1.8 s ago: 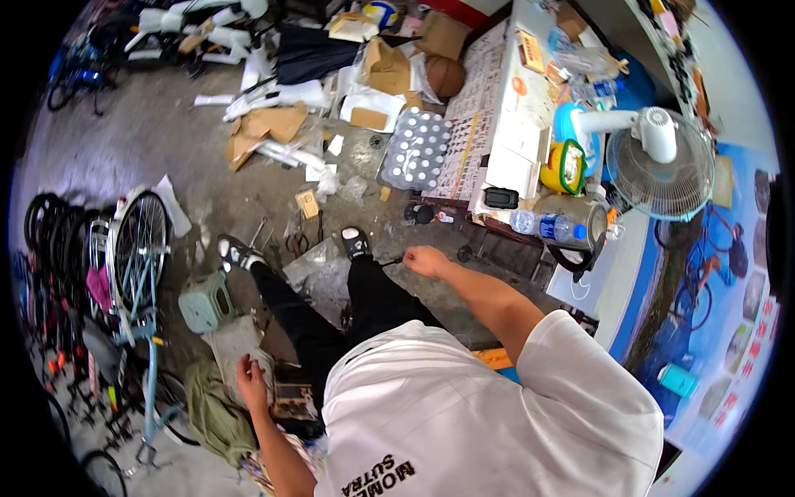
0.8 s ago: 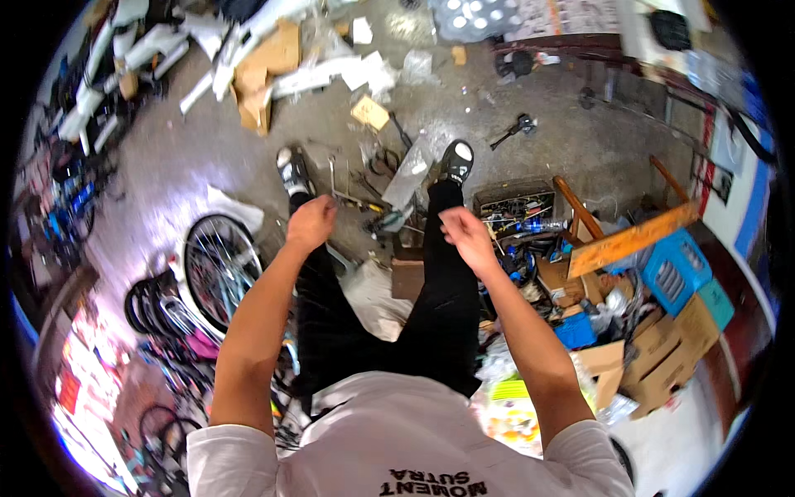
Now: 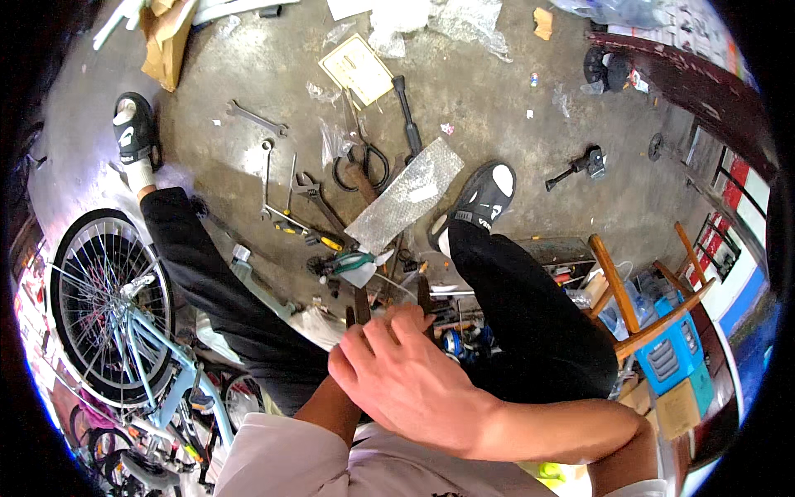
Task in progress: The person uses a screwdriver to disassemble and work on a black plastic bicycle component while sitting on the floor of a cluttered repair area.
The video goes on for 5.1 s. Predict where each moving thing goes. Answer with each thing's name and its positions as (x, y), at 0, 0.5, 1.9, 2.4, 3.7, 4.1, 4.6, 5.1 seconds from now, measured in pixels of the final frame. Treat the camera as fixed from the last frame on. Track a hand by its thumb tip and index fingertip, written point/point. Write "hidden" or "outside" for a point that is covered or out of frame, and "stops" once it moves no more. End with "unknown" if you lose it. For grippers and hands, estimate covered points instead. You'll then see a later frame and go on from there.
black and yellow T-handle hex screwdriver: hidden hidden hidden hidden (506, 262) (518, 264) hidden (321, 253)
small dark wooden stool: (391, 306) (409, 335) (396, 332) stops
clear bubble wrap sleeve: (404, 195) (404, 195) (258, 77) (294, 26) hidden hidden hidden hidden
left hand: (426, 324)/(415, 321) (426, 281)/(414, 274) (282, 79)/(241, 76) (298, 55)/(270, 47) (638, 326)/(651, 302) (632, 319)/(642, 295) unknown
right hand: (369, 378)/(367, 356) (435, 347)/(449, 329) (550, 299)/(590, 235) (457, 312)/(487, 266) (512, 268)/(502, 266) (524, 268)/(519, 268) (646, 444)/(669, 451) (444, 171)/(439, 153)

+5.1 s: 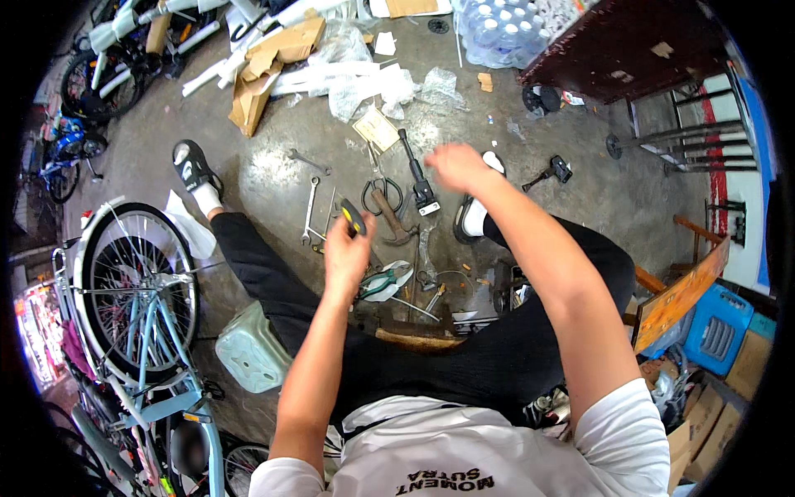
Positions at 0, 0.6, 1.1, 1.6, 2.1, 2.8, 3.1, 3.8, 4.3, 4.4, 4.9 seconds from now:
black bicycle kickstand with silver clamp plate: (417, 178) (435, 182) (446, 123) (455, 149) (455, 154) (461, 146) (459, 156) (455, 162) (446, 169) stops
black and yellow T-handle hex screwdriver: (353, 217) (381, 238) (391, 206) (401, 162) (415, 146) (420, 145) (419, 156) (418, 159) (431, 159) stops
left hand: (372, 219)/(365, 220) (394, 241)/(387, 247) (399, 211)/(389, 210) (412, 163)/(398, 169) (422, 148)/(411, 149) (424, 147)/(411, 148) (423, 161)/(409, 157) (430, 160)/(408, 160) (439, 160)/(421, 160) stops
right hand: (438, 174)/(433, 167) (436, 180)/(431, 178) (447, 131)/(447, 118) (490, 158)/(487, 151) (504, 180)/(491, 168) (505, 162)/(501, 157) (503, 171)/(498, 169) (501, 167)/(495, 176) (496, 202)/(494, 202) (500, 204)/(499, 201) (496, 209)/(494, 198)

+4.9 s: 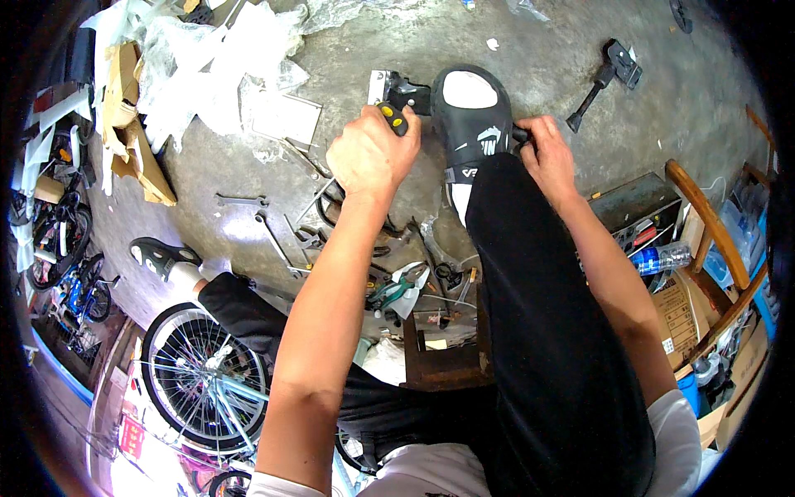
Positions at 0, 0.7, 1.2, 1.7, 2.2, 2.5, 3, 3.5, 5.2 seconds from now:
black and yellow T-handle hex screwdriver: (393, 118) (394, 119) (391, 134) (393, 129) (390, 120) (389, 115) (389, 109) (393, 114) (502, 78)
left hand: (409, 110)/(375, 130) (403, 101)/(401, 127) (401, 144)/(369, 142) (382, 145)/(371, 137) (395, 137)/(371, 130) (396, 136)/(374, 124) (396, 131)/(373, 125) (400, 124)/(402, 125) (351, 156)/(355, 151)
right hand: (528, 144)/(522, 125) (517, 142)/(520, 128) (424, 124)/(425, 113) (410, 142)/(413, 128) (390, 124)/(403, 116) (382, 123)/(396, 105) (383, 115)/(394, 105) (388, 121)/(398, 106) (486, 89)/(490, 80)

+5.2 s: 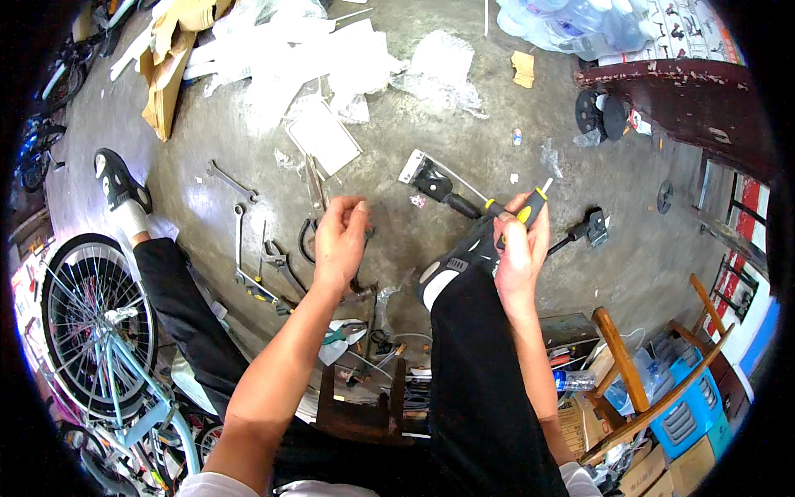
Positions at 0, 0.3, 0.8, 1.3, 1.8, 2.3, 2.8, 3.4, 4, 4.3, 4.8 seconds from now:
black bicycle kickstand with silver clamp plate: (447, 194) (447, 194) (447, 194) (444, 192) (445, 194) (449, 193) (446, 197) (451, 198) (457, 199) (454, 199) (481, 212)
black and yellow T-handle hex screwdriver: (519, 212) (514, 209) (517, 199) (514, 184) (505, 176) (497, 163) (504, 150) (507, 168) (510, 184) (474, 206) (492, 203)
left hand: (361, 207)/(362, 203) (382, 203)/(380, 201) (394, 200)/(388, 194) (405, 173)/(407, 169) (402, 177)/(405, 175) (403, 171)/(404, 170) (404, 174)/(405, 172) (403, 172)/(401, 169) (400, 172)/(402, 171) (402, 173)/(404, 172) (377, 219)/(369, 209)
right hand: (504, 215)/(509, 209) (498, 214)/(503, 209) (508, 187)/(509, 195) (483, 178)/(512, 176) (469, 157)/(497, 168) (477, 137)/(467, 150) (482, 119)/(496, 150) (406, 204)/(424, 194) (489, 181)/(505, 158) (491, 221)/(461, 184) (489, 185)/(536, 150)

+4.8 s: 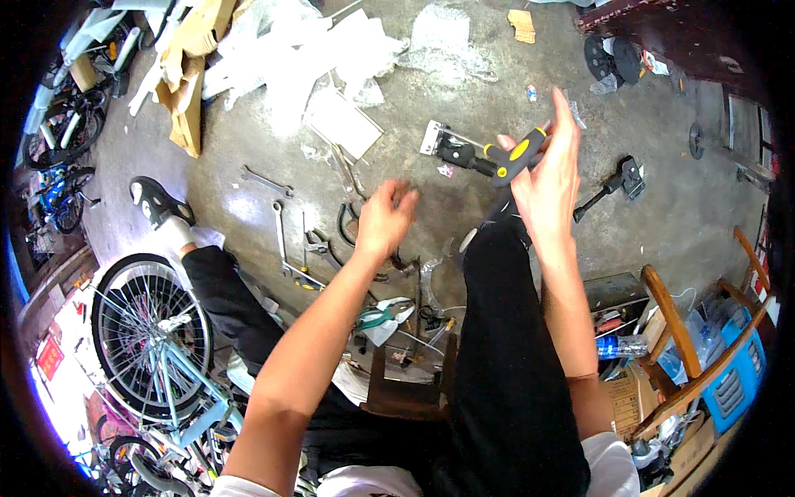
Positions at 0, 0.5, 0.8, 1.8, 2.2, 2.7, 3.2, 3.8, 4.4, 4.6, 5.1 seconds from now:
black and yellow T-handle hex screwdriver: (514, 159) (491, 146) (500, 167) (519, 163) (529, 160) (523, 141) (519, 166) (514, 142) (503, 161) (513, 163) (522, 156)
left hand: (411, 195)/(402, 187) (419, 240)/(419, 234) (439, 220)/(437, 214) (453, 222)/(447, 215) (457, 202)/(445, 173) (493, 177)/(486, 133) (492, 176)/(509, 135) (504, 156)/(506, 136) (496, 159)/(497, 143) (491, 154)/(494, 140) (495, 157)/(501, 143)
right hand: (509, 142)/(548, 99) (511, 166)/(501, 138) (515, 171)/(502, 158) (504, 180)/(512, 143) (538, 166)/(520, 152) (525, 171)/(538, 134) (547, 160)/(550, 143) (545, 160)/(527, 129) (522, 170)/(516, 139) (527, 177)/(507, 166) (531, 176)/(524, 173)

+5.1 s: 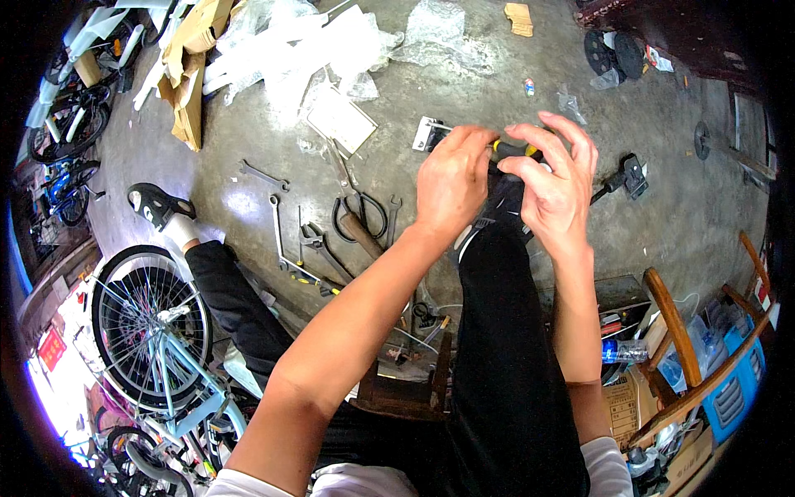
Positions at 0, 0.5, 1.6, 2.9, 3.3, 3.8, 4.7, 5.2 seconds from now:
black and yellow T-handle hex screwdriver: (512, 150) (500, 151) (491, 168) (495, 149) (488, 153) (489, 119) (473, 136) (458, 143)
left hand: (485, 151)/(491, 137) (478, 153)/(484, 137) (443, 184)/(430, 149) (475, 154)/(477, 135) (461, 145)/(469, 133) (461, 136)/(463, 127) (447, 138)/(450, 131) (441, 136)/(449, 123)
right hand: (521, 171)/(513, 167) (513, 167)/(506, 133) (496, 192)/(468, 178) (537, 161)/(542, 128) (505, 151)/(505, 127) (503, 154)/(500, 134) (497, 145)/(508, 99) (488, 171)/(465, 128)

